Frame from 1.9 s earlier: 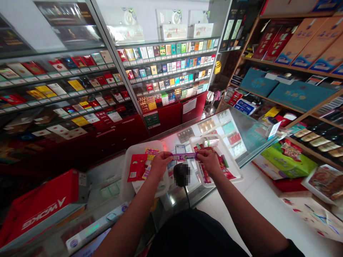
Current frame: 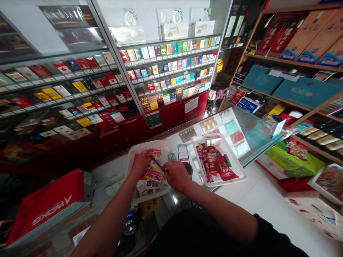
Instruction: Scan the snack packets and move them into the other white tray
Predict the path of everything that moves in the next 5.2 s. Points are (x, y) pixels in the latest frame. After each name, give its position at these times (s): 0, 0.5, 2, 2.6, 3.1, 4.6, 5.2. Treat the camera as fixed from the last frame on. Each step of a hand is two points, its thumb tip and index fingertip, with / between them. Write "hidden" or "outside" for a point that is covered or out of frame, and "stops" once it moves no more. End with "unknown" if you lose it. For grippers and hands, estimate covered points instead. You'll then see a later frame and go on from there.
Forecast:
slim red snack packet: hidden hidden hidden (214, 152) (212, 151) (191, 153) (187, 156)
left hand: (151, 158)/(153, 151) (158, 155)/(157, 151) (216, 156)/(214, 159) (212, 158)/(210, 155) (210, 153)/(205, 152) (179, 154)/(179, 145) (175, 158)/(176, 150)
right hand: (167, 172)/(165, 170) (170, 171)/(168, 170) (209, 164)/(208, 163) (219, 153)/(218, 151) (222, 146)/(221, 149) (205, 152)/(202, 145) (201, 154)/(197, 148)

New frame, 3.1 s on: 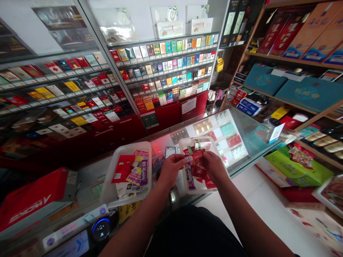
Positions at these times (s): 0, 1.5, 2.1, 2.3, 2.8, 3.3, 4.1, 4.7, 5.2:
slim red snack packet: (193, 157) (174, 157) (171, 160) (170, 161) (146, 163) (125, 169) (137, 176) stops
dark red snack pouch: (199, 169) (199, 169) (199, 169) (199, 169) (199, 169) (199, 169) (196, 162) (199, 160) (200, 161)
left hand: (187, 160)/(184, 158) (160, 159)/(161, 148) (157, 162)/(159, 153) (157, 161)/(159, 154) (137, 160)/(139, 152) (126, 161)/(126, 156) (184, 163)/(185, 157) (201, 170)/(200, 165) (199, 167)/(199, 163)
right hand: (203, 152)/(203, 155) (187, 157)/(185, 149) (184, 159)/(182, 153) (184, 159)/(181, 153) (159, 167)/(153, 163) (134, 183)/(133, 181) (198, 159)/(197, 158) (204, 163)/(205, 161) (205, 162)/(206, 162)

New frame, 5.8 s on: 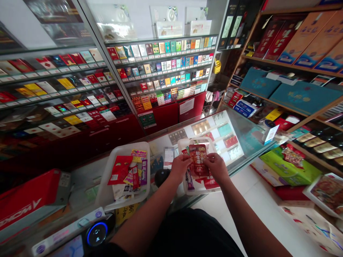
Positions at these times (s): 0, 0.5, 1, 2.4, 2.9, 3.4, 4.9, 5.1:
dark red snack pouch: (199, 160) (194, 157) (193, 157) (188, 155) (177, 154) (173, 156) (124, 172) (124, 172)
left hand: (193, 160)/(191, 159) (188, 157)/(189, 160) (188, 155)/(187, 155) (179, 160)/(176, 157) (163, 154)/(162, 148) (159, 158)/(158, 151) (96, 182)/(98, 179) (105, 177)/(107, 175)
right hand: (203, 159)/(206, 157) (201, 157)/(201, 158) (204, 155)/(199, 153) (197, 150)/(199, 153) (189, 156)/(189, 148) (185, 157)/(184, 151) (128, 190)/(129, 189) (130, 195)/(129, 194)

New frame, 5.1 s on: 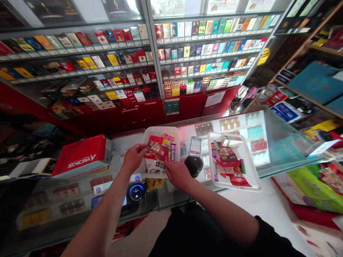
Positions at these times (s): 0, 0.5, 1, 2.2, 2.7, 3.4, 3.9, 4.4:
white and green snack packet: (232, 142) (232, 142) (232, 142) (232, 137) (231, 138) (224, 137) (215, 138) (212, 141)
left hand: (148, 149)/(148, 148) (179, 149)/(179, 148) (203, 154)/(203, 153) (238, 138)/(231, 139) unknown
right hand: (167, 169)/(166, 168) (187, 169)/(184, 167) (214, 166)/(210, 164) (236, 140)/(240, 136) (235, 141)/(237, 143) (224, 141)/(232, 143) (222, 140)/(225, 140) (221, 138)/(221, 136)

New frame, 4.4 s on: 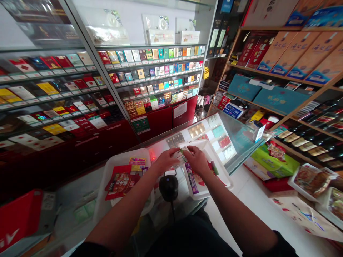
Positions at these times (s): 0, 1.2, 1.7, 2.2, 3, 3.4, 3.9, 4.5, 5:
white and green snack packet: (180, 156) (170, 152) (170, 158) (169, 164) (173, 162) (174, 162) (176, 163) stops
left hand: (180, 163)/(182, 150) (163, 156)/(167, 153) (160, 165)/(162, 160) unknown
right hand: (185, 151)/(186, 148) (179, 155)/(180, 149) (180, 159)/(179, 153) (179, 164)/(177, 158) (184, 162)/(180, 157) (186, 162)/(181, 157) (188, 165)/(185, 159) stops

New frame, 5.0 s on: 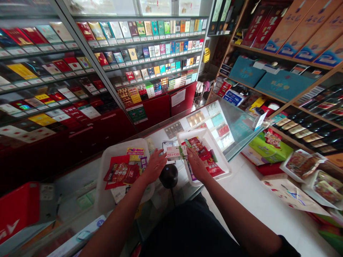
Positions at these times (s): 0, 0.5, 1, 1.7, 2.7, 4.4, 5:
white and green snack packet: (176, 153) (173, 152) (172, 152) (173, 152) (171, 154) (109, 158) (117, 156)
right hand: (189, 154)/(184, 148) (185, 152)/(179, 147) (186, 154)/(180, 147) (186, 154)/(183, 147) (182, 154)/(178, 148) (116, 153)/(120, 149) (173, 147)/(173, 140)

